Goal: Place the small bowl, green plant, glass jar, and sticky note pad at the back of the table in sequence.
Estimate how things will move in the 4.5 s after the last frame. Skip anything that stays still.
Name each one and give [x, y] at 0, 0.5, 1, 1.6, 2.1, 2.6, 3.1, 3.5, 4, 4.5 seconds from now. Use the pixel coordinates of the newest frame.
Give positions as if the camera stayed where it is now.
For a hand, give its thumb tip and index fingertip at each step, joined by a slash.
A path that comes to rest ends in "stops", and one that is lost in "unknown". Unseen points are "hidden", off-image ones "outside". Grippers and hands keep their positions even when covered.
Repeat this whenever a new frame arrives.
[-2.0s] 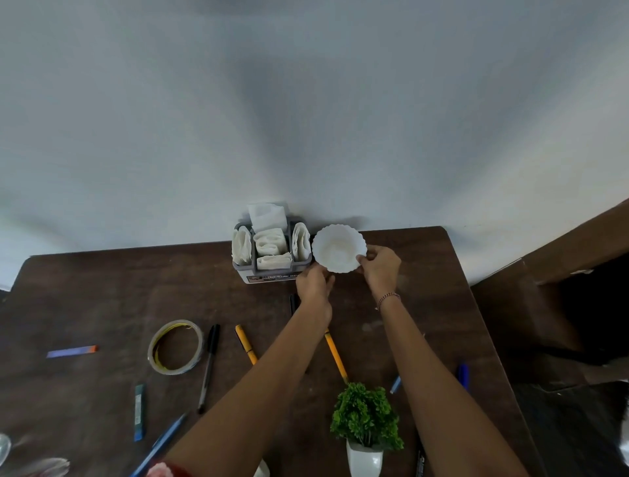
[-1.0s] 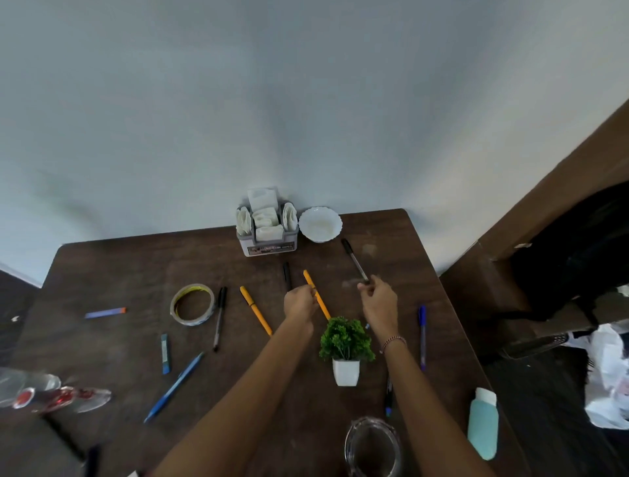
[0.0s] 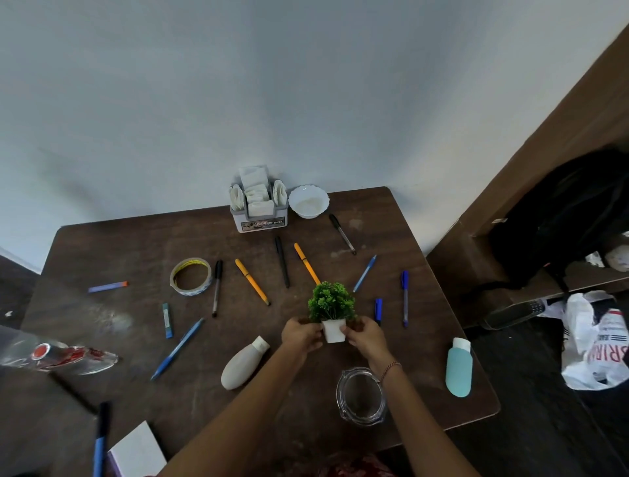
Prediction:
small green plant in white pot: [332, 310] [327, 309] [326, 285] [327, 225] [315, 184] [314, 188] stops
left hand: [321, 329]/[313, 324] [309, 322]/[311, 306] [302, 283]/[310, 276] [321, 229]/[313, 223] [311, 185]/[304, 181] [309, 190]/[306, 186] [308, 189]/[307, 189] [308, 184]/[311, 185] [305, 192]/[307, 194] [312, 245]/[313, 241]
right hand: [338, 329]/[345, 325] [342, 334]/[344, 319] [341, 276]/[335, 280] [330, 236]/[335, 226] [320, 191]/[322, 187] [315, 195]/[319, 193] [316, 197]/[322, 191] [316, 199]/[323, 184] [326, 198]/[337, 179] [342, 248]/[343, 233]

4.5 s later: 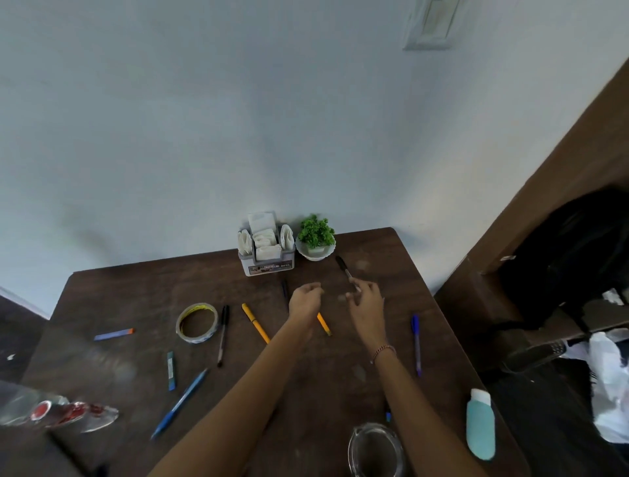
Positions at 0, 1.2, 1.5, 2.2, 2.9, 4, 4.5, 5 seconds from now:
shallow clear glass jar: [376, 452] [377, 451] [368, 452] [357, 364] [363, 266] [358, 245] stops
left hand: [318, 291]/[320, 286] [356, 448]/[361, 465] [347, 439]/[347, 448] [334, 362]/[332, 365] [357, 273]/[349, 267] [355, 252]/[355, 251] [323, 279]/[328, 274] [222, 379]/[229, 363]
right hand: [349, 294]/[349, 278] [406, 450]/[403, 455] [375, 457]/[387, 455] [361, 391]/[362, 372] [380, 266]/[386, 263] [373, 241]/[375, 240] [369, 263]/[363, 264] [264, 351]/[258, 349]

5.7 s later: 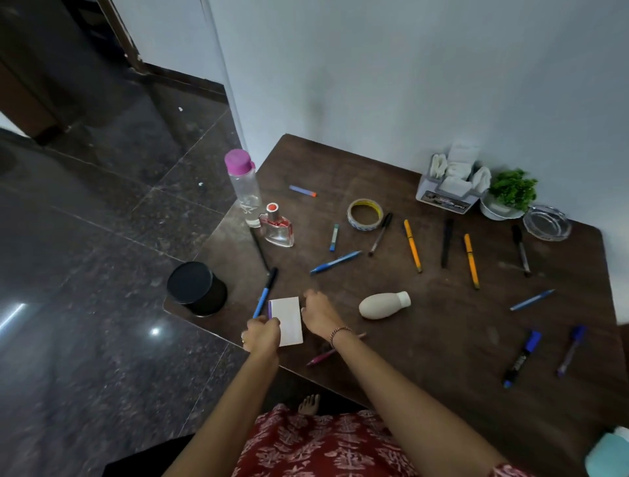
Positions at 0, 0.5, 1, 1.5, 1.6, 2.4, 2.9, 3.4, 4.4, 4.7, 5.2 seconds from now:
white and purple sticky note pad: [285, 322] [292, 319] [371, 283] [469, 264] [491, 264] [598, 251] [595, 239] stops
left hand: [273, 321]/[264, 320] [274, 326]/[274, 320] [362, 289]/[356, 283] [452, 257]/[445, 255] [472, 257]/[465, 255] [586, 256]/[575, 248] [604, 253]/[591, 246] [606, 251]/[596, 255] [454, 245]/[468, 244] [408, 250]/[419, 249] [338, 242]/[347, 234]
right hand: [307, 307]/[306, 294] [304, 314]/[309, 306] [384, 277]/[383, 274] [491, 267]/[496, 266] [505, 273]/[519, 270] [622, 262]/[623, 262] [615, 252]/[619, 250] [619, 253]/[627, 244] [504, 258]/[502, 247] [455, 266]/[452, 254] [377, 246]/[374, 235]

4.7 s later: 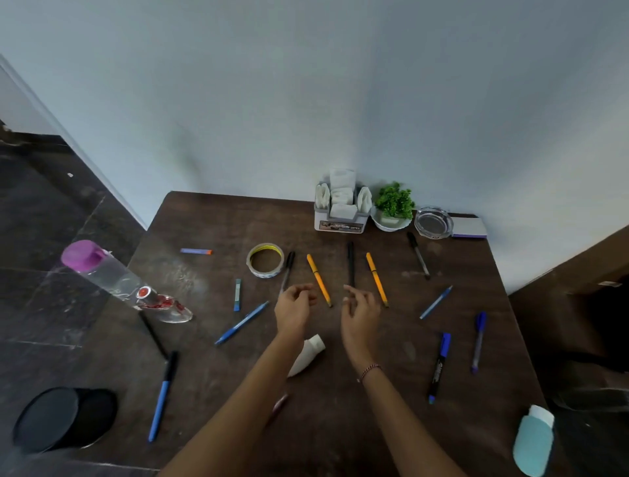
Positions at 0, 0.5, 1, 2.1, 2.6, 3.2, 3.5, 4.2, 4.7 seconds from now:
roll of tape: [265, 260] [265, 260] [265, 260] [266, 259] [266, 259] [264, 254] [270, 231] [291, 217] [294, 211]
left hand: [301, 293]/[312, 289] [224, 307]/[233, 297] [227, 283]/[233, 276] [244, 248]/[247, 255] [245, 253]/[249, 260] [245, 250]/[250, 257] [250, 228]/[255, 229] [278, 218]/[276, 213] [282, 214]/[282, 216]
right hand: [348, 298]/[344, 285] [265, 301]/[261, 289] [267, 281]/[269, 271] [272, 261]/[279, 252] [280, 261]/[285, 249] [282, 256]/[279, 250] [289, 238]/[283, 232] [301, 231]/[298, 219] [301, 232]/[300, 222]

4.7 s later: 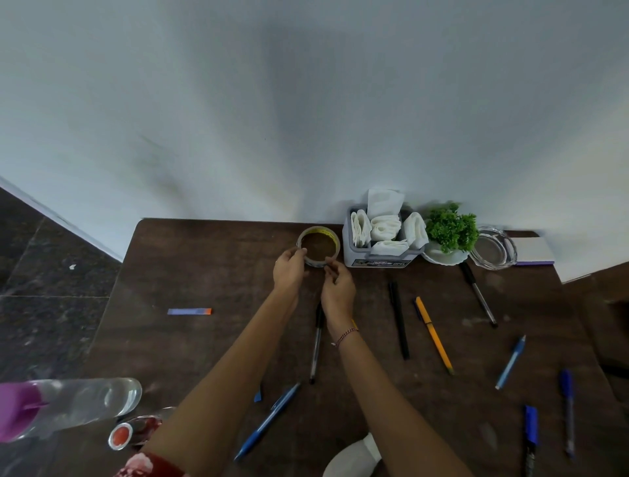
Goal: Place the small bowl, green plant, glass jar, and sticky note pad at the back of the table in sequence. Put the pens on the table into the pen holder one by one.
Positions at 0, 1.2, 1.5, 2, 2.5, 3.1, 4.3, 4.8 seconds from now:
black mesh pen holder: outside outside outside outside outside outside [435, 442] [442, 441]
left hand: [301, 251]/[299, 249] [218, 402]/[231, 386] outside outside outside outside [417, 458]/[404, 433] [430, 467]/[409, 441]
right hand: [330, 276]/[326, 260] [283, 393]/[280, 366] [185, 474]/[175, 463] outside outside outside [487, 444]/[461, 445] [490, 448]/[477, 429]

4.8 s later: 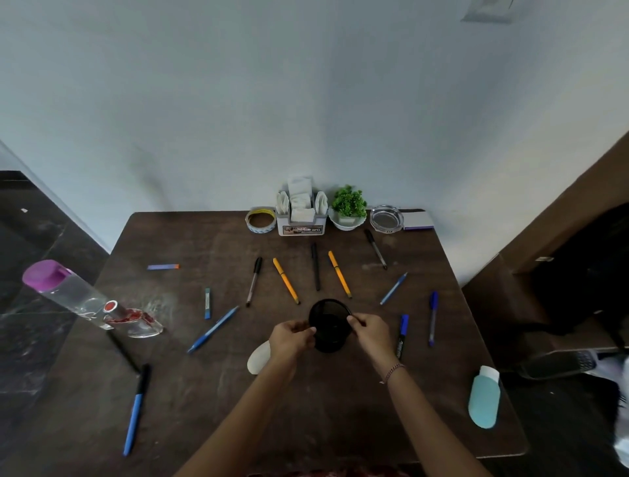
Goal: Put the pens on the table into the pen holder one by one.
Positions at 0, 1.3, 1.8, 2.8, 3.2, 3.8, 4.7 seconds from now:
black marker with blue cap: [401, 338] [398, 342] [392, 319] [318, 296] [324, 298] [317, 302] [338, 305]
left hand: [313, 331]/[306, 325] [394, 361]/[398, 363] [384, 337]/[389, 329] [321, 307]/[318, 296] [319, 302]/[318, 291] [309, 296]/[310, 286] [273, 280]/[279, 283]
right hand: [351, 316]/[351, 314] [400, 363]/[405, 350] [398, 339]/[399, 326] [321, 289]/[321, 272] [327, 299]/[323, 287] [326, 297]/[317, 280] [301, 263]/[296, 269]

